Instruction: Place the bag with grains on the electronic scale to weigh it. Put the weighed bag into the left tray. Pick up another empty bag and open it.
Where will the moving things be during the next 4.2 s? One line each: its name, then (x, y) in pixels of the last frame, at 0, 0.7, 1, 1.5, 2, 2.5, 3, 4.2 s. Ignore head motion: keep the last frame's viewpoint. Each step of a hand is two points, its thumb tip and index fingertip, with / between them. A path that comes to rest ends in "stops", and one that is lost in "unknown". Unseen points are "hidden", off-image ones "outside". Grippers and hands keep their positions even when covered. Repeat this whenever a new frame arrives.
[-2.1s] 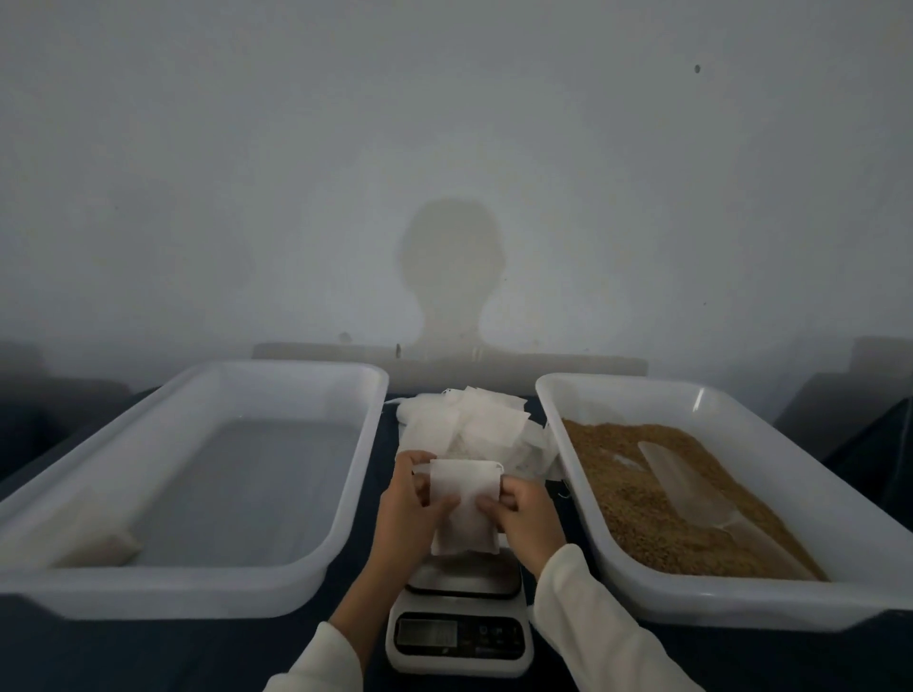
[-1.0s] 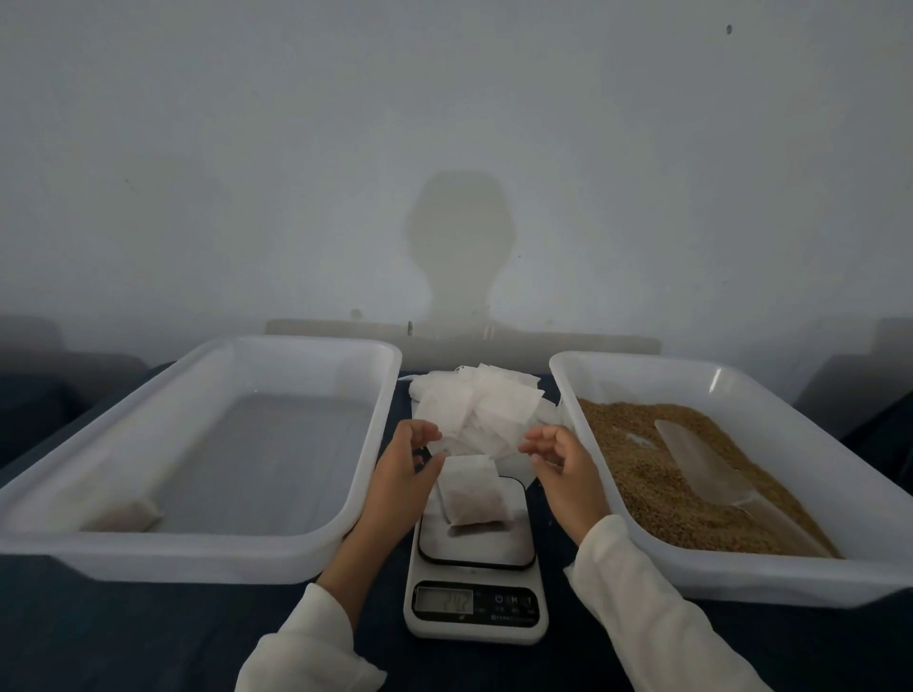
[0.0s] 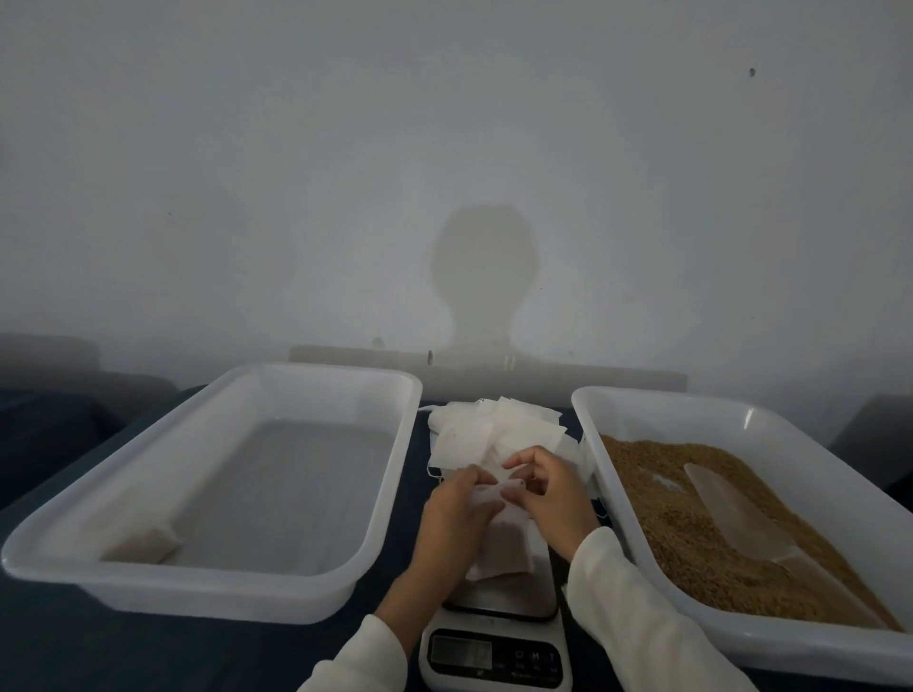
white drawstring bag: (501, 535) (276, 491) (188, 526) (173, 539) (157, 545) (157, 545) (157, 545) hidden
white drawstring bag: hidden hidden hidden hidden hidden (550, 452) (583, 438) (663, 507)
left hand: (502, 495)/(497, 484) (283, 444)/(265, 461) (193, 495)/(182, 495) (165, 489)/(157, 473) (360, 433)/(358, 436) (394, 440)/(393, 441) (550, 451)/(553, 451) (659, 491)/(664, 511)
right hand: (502, 486)/(504, 468) (277, 447)/(276, 442) (200, 503)/(216, 486) (196, 526)/(193, 513) (529, 463)/(524, 423) (567, 437)/(550, 428) (620, 421)/(602, 414) (663, 478)/(667, 507)

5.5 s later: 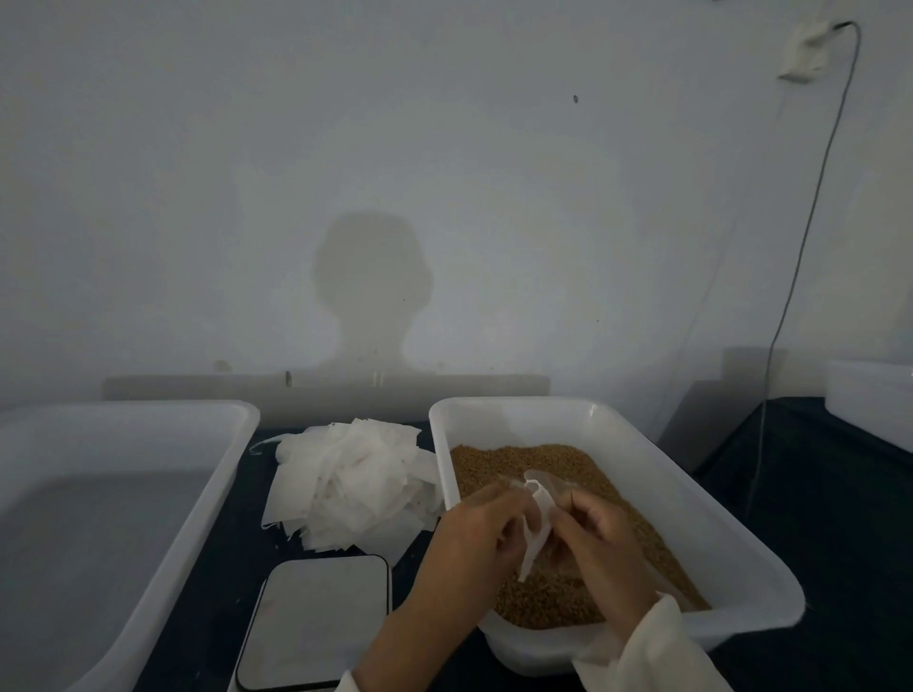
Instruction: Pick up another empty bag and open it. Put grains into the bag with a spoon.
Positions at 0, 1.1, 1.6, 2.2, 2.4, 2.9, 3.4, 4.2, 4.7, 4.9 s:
white drawstring bag: (536, 528) (482, 498) (485, 497) (527, 509) (535, 512) (536, 533) (534, 527) (449, 481) (447, 480) (480, 475)
clear plastic scoop: (562, 495) (647, 546) (584, 571) (630, 485) (631, 479) (617, 482) (601, 460) (564, 529) (570, 556) (594, 542)
left hand: (520, 511)/(525, 516) (485, 494)/(483, 494) (484, 490)/(489, 484) (533, 488)/(526, 488) (547, 490)/(536, 489) (556, 508)/(546, 502) (550, 499)/(538, 497) (438, 429)/(435, 439) (435, 434)/(431, 444) (475, 436)/(474, 445)
right hand: (547, 510)/(543, 532) (702, 529)/(686, 515) (623, 556)/(611, 548) (699, 490)/(683, 480) (693, 469)/(679, 461) (664, 450)/(648, 439) (663, 446)/(645, 427) (602, 542)/(602, 543) (604, 520)/(578, 511) (649, 528)/(623, 526)

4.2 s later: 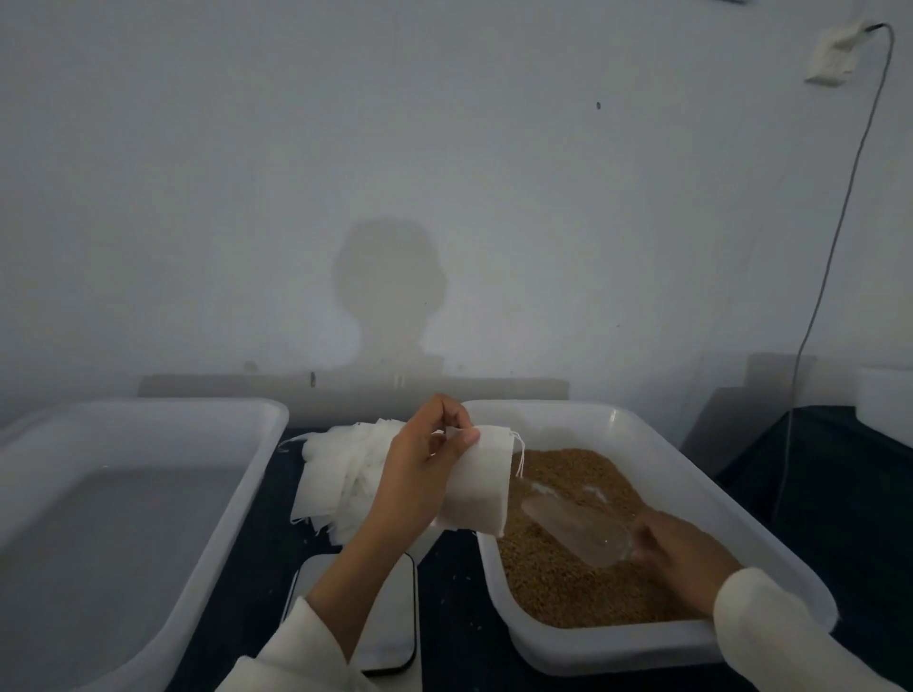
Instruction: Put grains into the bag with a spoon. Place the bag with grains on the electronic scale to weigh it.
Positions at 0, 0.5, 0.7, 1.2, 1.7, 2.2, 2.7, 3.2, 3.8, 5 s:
white drawstring bag: (478, 481) (476, 480) (507, 476) (558, 527) (559, 536) (525, 481) (405, 540) (358, 585) stops
clear plastic scoop: (588, 532) (594, 559) (618, 546) (652, 467) (638, 469) (631, 515) (579, 541) stops
left hand: (467, 429)/(465, 439) (463, 434)/(460, 444) (502, 437)/(501, 446) (571, 490)/(564, 492) (575, 497)/(568, 497) (512, 445)/(510, 454) (403, 493)/(397, 500) (342, 531)/(339, 529) (318, 537)/(315, 509) (344, 538)/(344, 528)
right hand: (626, 546)/(626, 548) (628, 524)/(602, 515) (675, 533)/(648, 531) (716, 457)/(695, 446) (703, 448)/(671, 428) (675, 528)/(680, 540) (538, 557)/(535, 538) (361, 574)/(364, 548) (387, 554)/(386, 521) (381, 545)/(380, 527)

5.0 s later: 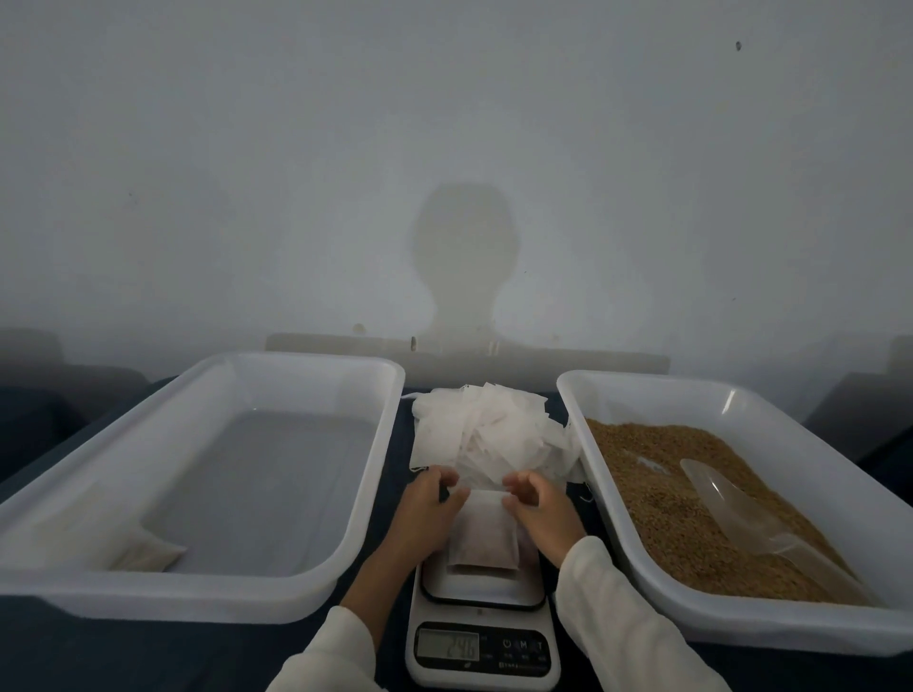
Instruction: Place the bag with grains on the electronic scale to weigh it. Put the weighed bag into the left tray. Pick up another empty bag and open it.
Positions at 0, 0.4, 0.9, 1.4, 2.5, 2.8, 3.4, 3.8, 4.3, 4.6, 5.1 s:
white drawstring bag: (484, 532) (489, 524) (322, 462) (168, 538) (149, 536) (149, 536) (149, 536) (149, 536) hidden hidden hidden
white drawstring bag: hidden hidden hidden hidden hidden hidden (541, 442) (680, 497) (723, 514) (715, 520) (718, 504)
left hand: (468, 488)/(464, 479) (483, 471)/(478, 475) (311, 412)/(308, 423) (165, 502)/(166, 495) (383, 439)/(377, 439) (385, 439)/(382, 441) (413, 443)/(415, 442) (631, 498)/(624, 482) (700, 488)/(700, 465) (688, 486)/(702, 467) (697, 479)/(696, 468)
right hand: (501, 498)/(499, 481) (500, 475)/(501, 461) (325, 417)/(319, 412) (203, 496)/(199, 480) (499, 456)/(517, 419) (502, 448)/(517, 422) (560, 410)/(562, 417) (712, 500)/(701, 499) (754, 517)/(753, 525) (755, 469)/(745, 464) (714, 452)/(696, 457)

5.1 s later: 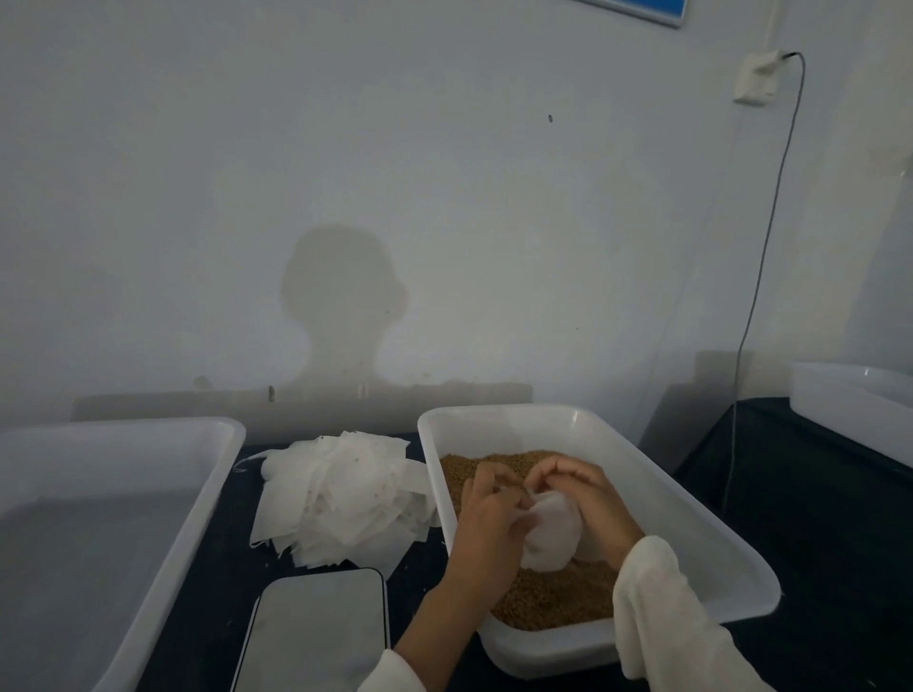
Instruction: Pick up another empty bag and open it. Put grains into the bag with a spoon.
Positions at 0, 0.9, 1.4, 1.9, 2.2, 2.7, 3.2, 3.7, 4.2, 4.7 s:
white drawstring bag: (551, 531) (547, 544) (499, 562) (497, 521) (496, 513) (515, 539) (538, 541) (533, 550) (513, 523) (513, 518)
clear plastic scoop: hidden hidden (571, 525) (610, 547) (565, 570) (607, 494) (615, 486) (601, 476) (602, 555) (596, 521)
left hand: (532, 509)/(532, 497) (527, 558)/(552, 533) (536, 524)/(525, 492) (497, 559)/(509, 518) (494, 559)/(504, 520) (537, 508)/(536, 494) (559, 523)/(551, 509) (555, 526)/(542, 513) (506, 484)/(512, 483) (504, 495)/(515, 485)
right hand: (546, 479)/(529, 487) (560, 502)/(540, 504) (581, 561)/(589, 524) (628, 502)/(594, 497) (587, 552)/(556, 540) (656, 494)/(624, 472) (660, 456)/(609, 439) (652, 430)/(594, 417) (630, 514)/(598, 506) (639, 518)/(607, 498)

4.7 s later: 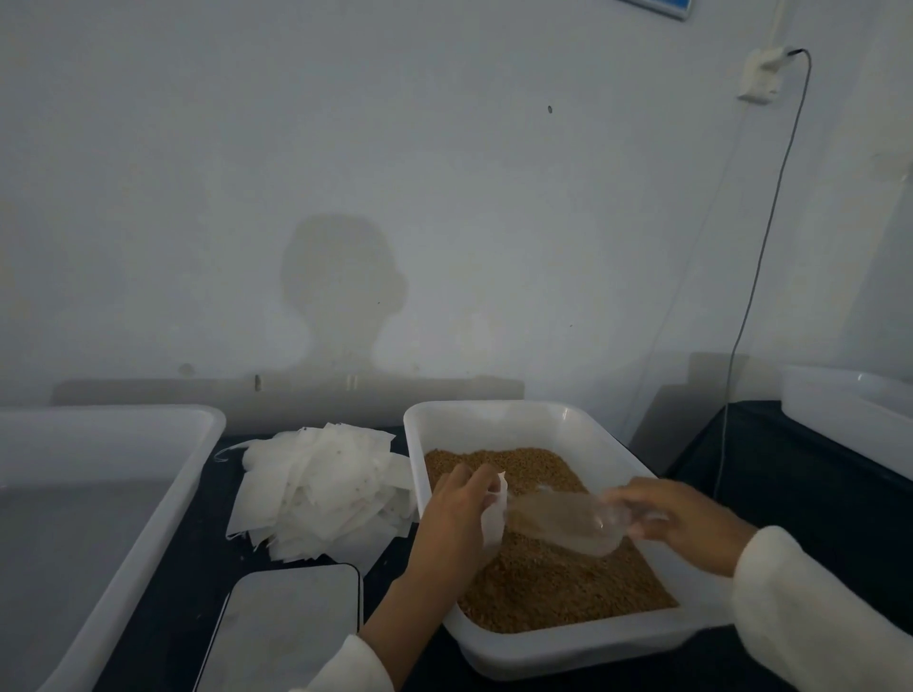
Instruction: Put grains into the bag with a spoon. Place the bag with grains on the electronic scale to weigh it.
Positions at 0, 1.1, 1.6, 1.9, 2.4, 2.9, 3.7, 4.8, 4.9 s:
white drawstring bag: (494, 517) (495, 500) (477, 472) (473, 472) (496, 516) (499, 538) (428, 491) (297, 587) (298, 582)
clear plastic scoop: (578, 522) (587, 492) (567, 541) (551, 555) (600, 477) (579, 465) (543, 521) (542, 536) (542, 536)
left hand: (486, 493)/(497, 483) (479, 461)/(481, 476) (453, 423)/(454, 441) (450, 430)/(457, 446) (495, 490)/(502, 497) (502, 499)/(511, 506) (407, 448)/(416, 458) (270, 578)/(269, 568) (269, 578)/(268, 553)
right hand: (623, 520)/(590, 499) (637, 494)/(615, 481) (611, 527)/(596, 526) (595, 521)/(568, 521) (657, 471)/(628, 465) (651, 453)/(607, 439) (542, 503)/(537, 484) (318, 570)/(312, 552) (326, 569)/(317, 544)

